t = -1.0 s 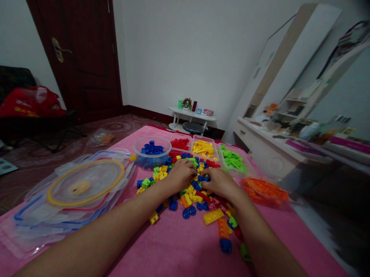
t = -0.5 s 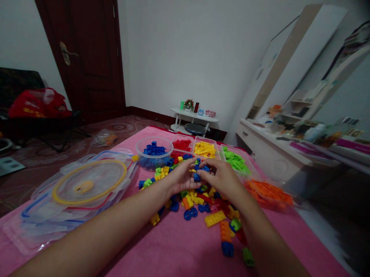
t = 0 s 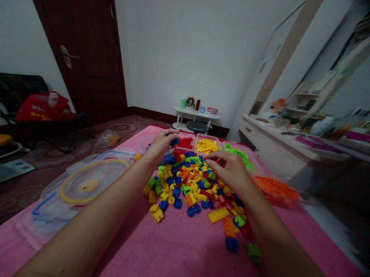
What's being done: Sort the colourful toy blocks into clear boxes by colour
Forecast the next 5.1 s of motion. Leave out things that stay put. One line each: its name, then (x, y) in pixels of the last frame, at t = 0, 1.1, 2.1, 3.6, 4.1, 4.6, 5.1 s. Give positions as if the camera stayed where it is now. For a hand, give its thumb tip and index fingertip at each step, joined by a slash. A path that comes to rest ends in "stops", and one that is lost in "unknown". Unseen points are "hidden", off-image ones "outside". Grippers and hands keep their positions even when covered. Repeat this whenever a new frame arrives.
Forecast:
handful of blue blocks: hidden hidden (190, 159) (189, 166) (195, 173) hidden hidden
left hand: (178, 136)/(180, 133) (173, 164)/(182, 164) (198, 162)/(197, 163) (192, 152)/(195, 162) (203, 163)/(204, 166) (174, 143)/(176, 140) (182, 169)/(188, 165)
right hand: (208, 161)/(204, 159) (206, 183)/(196, 179) (201, 166)/(196, 161) (201, 175)/(196, 167) (202, 165)/(199, 157) (210, 176)/(208, 171) (224, 212)/(215, 197)

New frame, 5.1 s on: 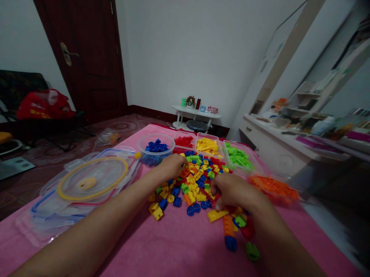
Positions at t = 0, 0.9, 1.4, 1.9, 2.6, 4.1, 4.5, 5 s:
handful of red blocks: hidden (217, 164) (193, 172) hidden hidden hidden hidden hidden
left hand: (182, 168)/(188, 164) (198, 164)/(202, 160) (200, 158)/(205, 162) unknown
right hand: (223, 210)/(215, 196) (213, 171)/(212, 165) (217, 155)/(216, 153) (238, 146)/(236, 144) (258, 140)/(253, 138) (215, 173)/(213, 170) (214, 172)/(209, 168) (212, 176)/(207, 170)

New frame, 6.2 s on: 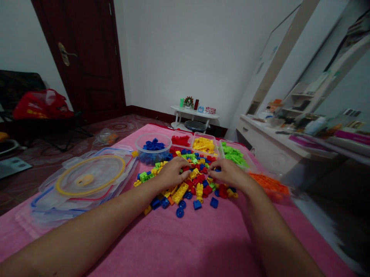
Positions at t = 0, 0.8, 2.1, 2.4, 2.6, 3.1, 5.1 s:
handful of blue blocks: hidden hidden (190, 164) (165, 141) hidden hidden hidden
left hand: (190, 172)/(193, 168) (190, 172)/(193, 169) (190, 153)/(197, 155) (167, 133)/(169, 132) (174, 144)/(176, 137) unknown
right hand: (210, 173)/(207, 175) (203, 183)/(205, 181) (197, 158)/(195, 152) (201, 157)/(199, 152) (197, 169)/(193, 165) (193, 190)/(191, 180) (198, 154)/(197, 155)

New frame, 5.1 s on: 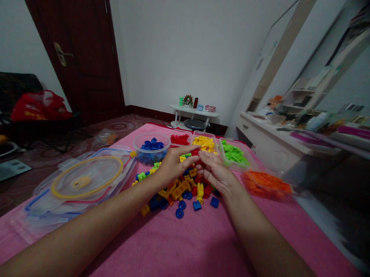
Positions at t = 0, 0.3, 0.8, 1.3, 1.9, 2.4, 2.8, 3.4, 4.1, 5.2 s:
clear box of orange blocks: (267, 185) (267, 185) (267, 185) (267, 185) (267, 185) (267, 185) (253, 181) (233, 174) (250, 179) (250, 179)
handful of red blocks: (195, 155) (212, 152) (259, 167) (244, 159) (190, 130) hidden hidden hidden hidden hidden
left hand: (199, 158)/(202, 147) (200, 163)/(202, 144) (194, 167)/(197, 158) (194, 170)/(198, 162) (194, 176)/(198, 173) (192, 176)/(195, 174) (193, 176)/(197, 173) (194, 176)/(198, 173) (194, 177)/(199, 173) (188, 156)/(193, 151)
right hand: (197, 153)/(196, 154) (214, 148)/(215, 150) (259, 164)/(263, 169) (235, 160)/(237, 163) (188, 133)/(191, 136) (222, 154)/(223, 149) (254, 186)/(255, 187) (228, 180)/(230, 180) (202, 160)/(200, 159) (209, 189)/(209, 179)

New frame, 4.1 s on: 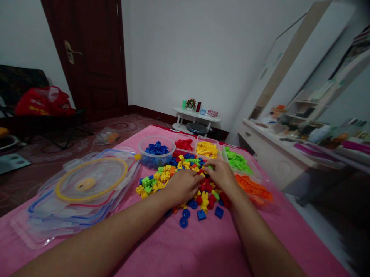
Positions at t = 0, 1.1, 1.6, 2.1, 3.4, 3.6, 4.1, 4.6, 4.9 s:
handful of green blocks: hidden hidden hidden (216, 171) (217, 162) (221, 160) (253, 158) (262, 162) (254, 163)
left hand: (199, 185)/(203, 181) (192, 162)/(197, 158) (196, 164)/(195, 161) (193, 164)/(195, 158) (217, 158)/(212, 161) (215, 158)/(212, 160) (212, 160)/(211, 163) stops
right hand: (207, 167)/(204, 166) (214, 198)/(214, 188) (216, 178)/(212, 177) (214, 173)/(211, 171) (210, 163)/(210, 164) (216, 166)/(217, 166) (244, 160)/(248, 164) (252, 157)/(255, 152) (242, 159)/(243, 162)

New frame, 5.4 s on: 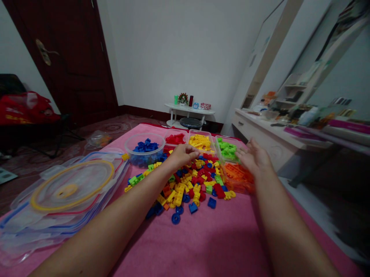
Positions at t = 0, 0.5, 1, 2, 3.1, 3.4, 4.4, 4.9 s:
left hand: (199, 154)/(200, 156) (193, 159)/(197, 157) (189, 167)/(193, 164) (189, 164)/(190, 166) (188, 165)/(191, 165) (188, 165)/(191, 165) (188, 169)/(193, 166) (189, 169)/(193, 170)
right hand: (249, 138)/(243, 140) (198, 168)/(195, 157) (203, 166)/(201, 163) (194, 177)/(190, 173) (202, 159)/(200, 149) (201, 161)/(197, 157) (204, 165)/(199, 161) (203, 166)/(201, 162)

